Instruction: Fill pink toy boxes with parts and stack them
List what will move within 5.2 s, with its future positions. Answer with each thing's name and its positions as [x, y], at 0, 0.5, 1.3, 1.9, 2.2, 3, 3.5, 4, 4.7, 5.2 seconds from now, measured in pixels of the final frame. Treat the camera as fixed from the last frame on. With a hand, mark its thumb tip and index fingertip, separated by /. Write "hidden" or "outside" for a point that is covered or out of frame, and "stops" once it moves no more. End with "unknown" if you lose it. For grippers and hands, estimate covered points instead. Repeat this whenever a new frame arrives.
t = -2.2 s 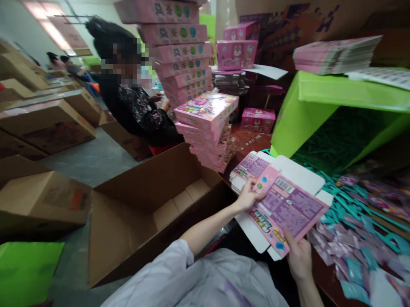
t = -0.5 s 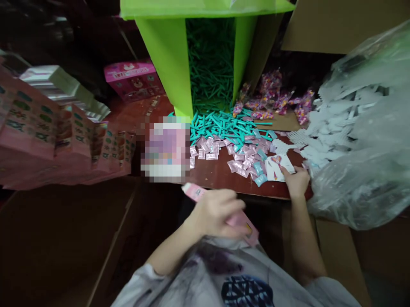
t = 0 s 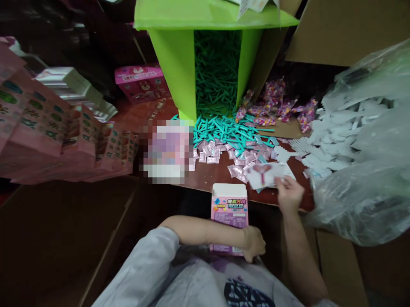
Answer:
white card with wand picture: [265, 175] [239, 188] stops
white plastic pegboard: hidden hidden hidden [306, 132] [276, 130] [268, 134] [266, 139] [283, 156] [290, 181] [279, 184]
bag of colorful beads: hidden hidden hidden hidden hidden [259, 124] [259, 125] [278, 137] [293, 160] [271, 166]
teal plastic tweezers: hidden hidden hidden hidden hidden hidden [191, 142] [195, 150] [214, 157] [241, 171]
left hand: [251, 264]/[250, 256] [258, 261]/[257, 259] [201, 172]/[201, 163] [208, 165]/[207, 159] [206, 157]/[207, 160] [209, 141]/[207, 138] [208, 141]/[204, 138] [194, 149]/[187, 142] [209, 156]/[205, 155] [232, 176]/[229, 177]
right hand: [275, 178]/[276, 177] [249, 182]/[249, 183] unknown

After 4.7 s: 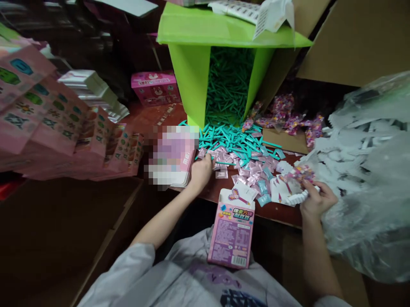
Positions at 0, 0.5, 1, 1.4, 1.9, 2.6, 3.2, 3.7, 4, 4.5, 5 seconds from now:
pink toy box: [233, 233] [233, 233] [234, 235] [233, 235] [233, 235] [234, 241] [233, 244] [234, 243] [233, 244] [231, 242] [226, 255]
white card with wand picture: [242, 194] [242, 194] hidden hidden hidden [236, 203] hidden hidden hidden hidden hidden
white plastic pegboard: [297, 197] [285, 199] [273, 200] [259, 197] [249, 202] [236, 210] [235, 211] [234, 213] [235, 220] hidden hidden
bag of colorful beads: [301, 175] [277, 180] [255, 184] [237, 187] [230, 199] hidden hidden hidden hidden hidden hidden
teal plastic tweezers: [219, 164] [246, 181] [248, 202] hidden hidden hidden hidden hidden hidden hidden hidden
left hand: [215, 163]/[210, 162] [237, 185]/[233, 187] [244, 209]/[241, 208] [229, 187]/[222, 177] [230, 191]/[236, 190] [227, 212]/[226, 217] [228, 217]/[227, 199] [228, 216]/[227, 196] [217, 206]/[224, 195] [225, 212]/[226, 212] [225, 231]/[218, 227]

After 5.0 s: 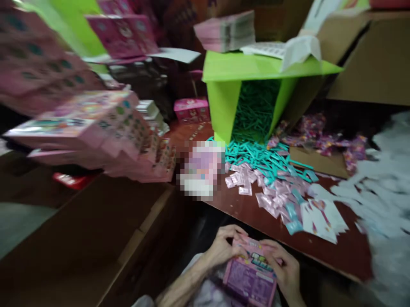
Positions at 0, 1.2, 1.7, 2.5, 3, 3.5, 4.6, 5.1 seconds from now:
pink toy box: [252, 275] [144, 103] stops
pink toy box: [203, 168] [202, 167] [205, 165] [238, 221] [243, 238] [244, 242] [249, 248] [249, 254]
white card with wand picture: hidden hidden hidden [315, 215] [315, 215] [315, 215] [320, 213] [301, 208]
left hand: [248, 250]/[240, 245] [191, 183]/[188, 173] [204, 178]/[189, 169] [211, 195]/[209, 190] [229, 206]/[235, 212] [234, 213]/[231, 207] [232, 207]/[240, 212] outside/[275, 305]
right hand: [263, 253]/[263, 255] [205, 178]/[217, 169] [211, 170]/[217, 168] [242, 216]/[245, 201] [258, 210]/[256, 206] [255, 219]/[257, 212] [327, 213]/[342, 213] [312, 215]/[315, 214]

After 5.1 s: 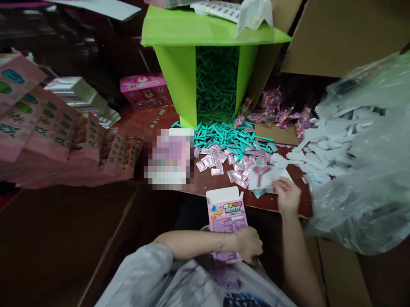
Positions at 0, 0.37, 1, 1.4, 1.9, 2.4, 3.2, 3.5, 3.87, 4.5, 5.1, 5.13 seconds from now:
pink toy box: [228, 225] [235, 228] [235, 228] [235, 228] [235, 228] [236, 226] [238, 231] [237, 231] [236, 229] [237, 230] [236, 233] [237, 233]
white card with wand picture: [264, 177] [242, 193] hidden hidden hidden hidden hidden hidden hidden hidden hidden hidden
white plastic pegboard: hidden hidden hidden [297, 149] hidden hidden [306, 165] [278, 176] [257, 169] [245, 195] [243, 200] [243, 200]
bag of colorful beads: hidden hidden hidden hidden hidden hidden [248, 174] [249, 191] [232, 186] hidden hidden hidden
teal plastic tweezers: hidden hidden hidden hidden [196, 134] [242, 194] hidden hidden hidden hidden hidden hidden
left hand: [257, 268]/[250, 256] [241, 201]/[244, 195] [206, 171]/[210, 157] [208, 169]/[215, 162] [193, 137]/[194, 136] [234, 186]/[234, 186] [246, 205]/[246, 192] [248, 199]/[246, 183] [224, 180]/[223, 181] [231, 197]/[239, 194] [238, 206]/[239, 198] [238, 206]/[239, 196]
right hand: [273, 180]/[275, 179] [247, 192]/[240, 192] [287, 153]/[287, 151] [294, 146]/[307, 146] unknown

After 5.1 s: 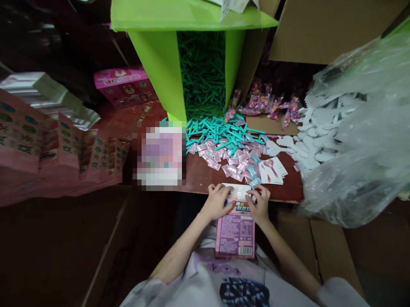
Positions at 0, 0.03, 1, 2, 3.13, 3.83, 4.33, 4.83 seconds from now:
pink toy box: [235, 228] [235, 228] [225, 231] [221, 238] outside stops
bunch of bead bags: hidden hidden [262, 102] [262, 102] [262, 102] [267, 109] [269, 112] [266, 116]
left hand: [235, 201]/[235, 193] [235, 201]/[236, 191] [212, 198]/[212, 184] [216, 214]/[214, 212] unknown

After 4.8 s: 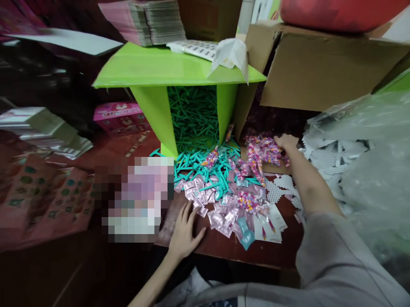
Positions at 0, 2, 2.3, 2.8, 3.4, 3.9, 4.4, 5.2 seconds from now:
pink toy box: [141, 196] [158, 228] [192, 283] outside outside [213, 269] [221, 292] [221, 292]
white card with wand picture: [269, 223] [269, 223] [269, 223] [269, 223] [269, 223] [267, 221] [260, 228] hidden
left hand: [202, 226]/[199, 207] [124, 236]/[138, 224] [172, 281]/[164, 243] [189, 253]/[191, 252] [188, 267]/[190, 267] outside unknown
right hand: [275, 136]/[283, 138] [161, 257]/[167, 245] [202, 264]/[215, 230] [218, 251]/[216, 251] [241, 240]/[242, 243] [275, 218]/[281, 216] [272, 236]/[270, 231] [295, 197]/[299, 194]

